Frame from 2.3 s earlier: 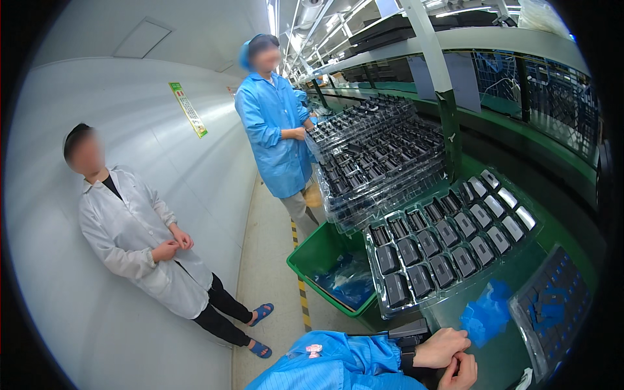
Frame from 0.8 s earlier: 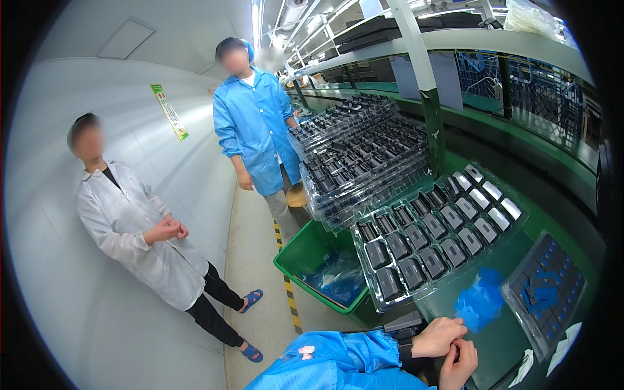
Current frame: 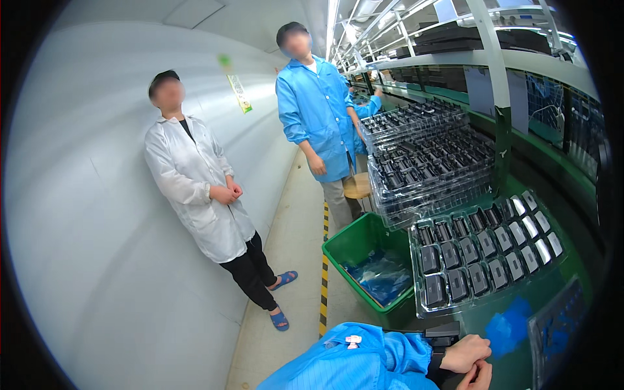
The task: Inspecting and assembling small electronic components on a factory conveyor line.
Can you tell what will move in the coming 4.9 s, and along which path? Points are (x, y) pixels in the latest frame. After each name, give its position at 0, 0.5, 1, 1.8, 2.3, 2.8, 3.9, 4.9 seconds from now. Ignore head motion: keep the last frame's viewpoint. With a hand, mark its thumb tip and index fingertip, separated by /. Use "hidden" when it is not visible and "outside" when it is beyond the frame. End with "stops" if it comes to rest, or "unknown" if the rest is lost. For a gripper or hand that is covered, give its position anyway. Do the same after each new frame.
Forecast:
gray plastic housing with window: (506, 210) (506, 210) (506, 210) (506, 210) (506, 210) (506, 210) hidden (497, 387)
left hand: (474, 364)/(475, 359) (473, 364)/(475, 358) (464, 364)/(471, 358) (477, 238)/(485, 224) (486, 225)/(494, 212) (494, 227)/(499, 210) (500, 213)/(499, 211) (486, 379)/(496, 378)

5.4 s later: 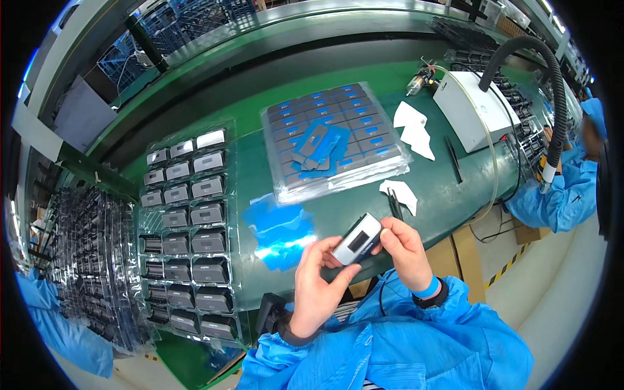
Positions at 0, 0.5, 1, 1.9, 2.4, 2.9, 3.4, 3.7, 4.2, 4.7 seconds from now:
gray plastic housing with window: (357, 241) (367, 263) (352, 241) (358, 239) (360, 234) (351, 234) (336, 236) (347, 235) stops
black tweezers: (395, 206) (395, 206) (395, 206) (399, 215) (405, 208) (456, 215) (447, 194) (430, 189) (444, 192) (438, 193)
crumpled white wipe: (401, 194) (401, 194) (401, 194) (401, 194) (401, 194) (424, 204) (396, 200) stops
left hand: (357, 269)/(339, 239) (374, 293)/(360, 230) (359, 260)/(334, 224) (363, 249)/(346, 222) (363, 245)/(341, 218) (351, 252)/(336, 216) (337, 254)/(324, 224) stops
right hand: (382, 231)/(371, 234) (360, 233)/(347, 243) (410, 216)/(410, 204) (394, 222)/(401, 202) (413, 223)/(415, 204) (458, 228)/(467, 218) (451, 204)/(456, 197) (439, 201)/(440, 194) (452, 198)/(454, 186) (437, 197)/(436, 188)

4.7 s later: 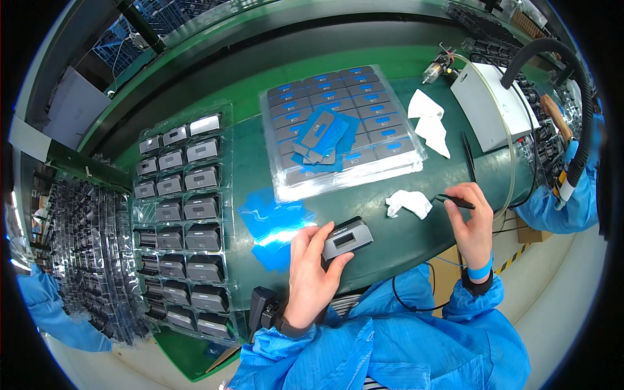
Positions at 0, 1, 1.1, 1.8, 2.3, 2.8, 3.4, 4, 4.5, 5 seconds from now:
gray plastic housing with window: (346, 239) (350, 238) (352, 236) (365, 251) (353, 258) (359, 264) (517, 232) (542, 217) (354, 234) (354, 235)
black tweezers: (453, 201) (423, 194) stops
thin gray faceplate with blue film: (320, 130) (320, 130) (320, 130) (320, 130) (318, 131) (328, 116) (473, 327) (502, 304) (445, 275) (373, 246)
left hand: (344, 257)/(331, 225) (344, 254)/(334, 227) (346, 253)/(334, 224) (365, 269)/(349, 239) (356, 274)/(339, 245) (360, 278)/(344, 249) (510, 243)/(508, 218) (536, 229)/(536, 203) (350, 249)/(338, 218) (350, 270)/(332, 241)
right hand: (451, 203)/(451, 193) (458, 208)/(455, 194) (475, 210)/(475, 198) (388, 163)/(385, 151) (335, 140)/(319, 122) (338, 118)/(342, 109) (468, 323)/(474, 316) (495, 306)/(501, 298) (444, 277)/(444, 266) (385, 256)/(385, 223)

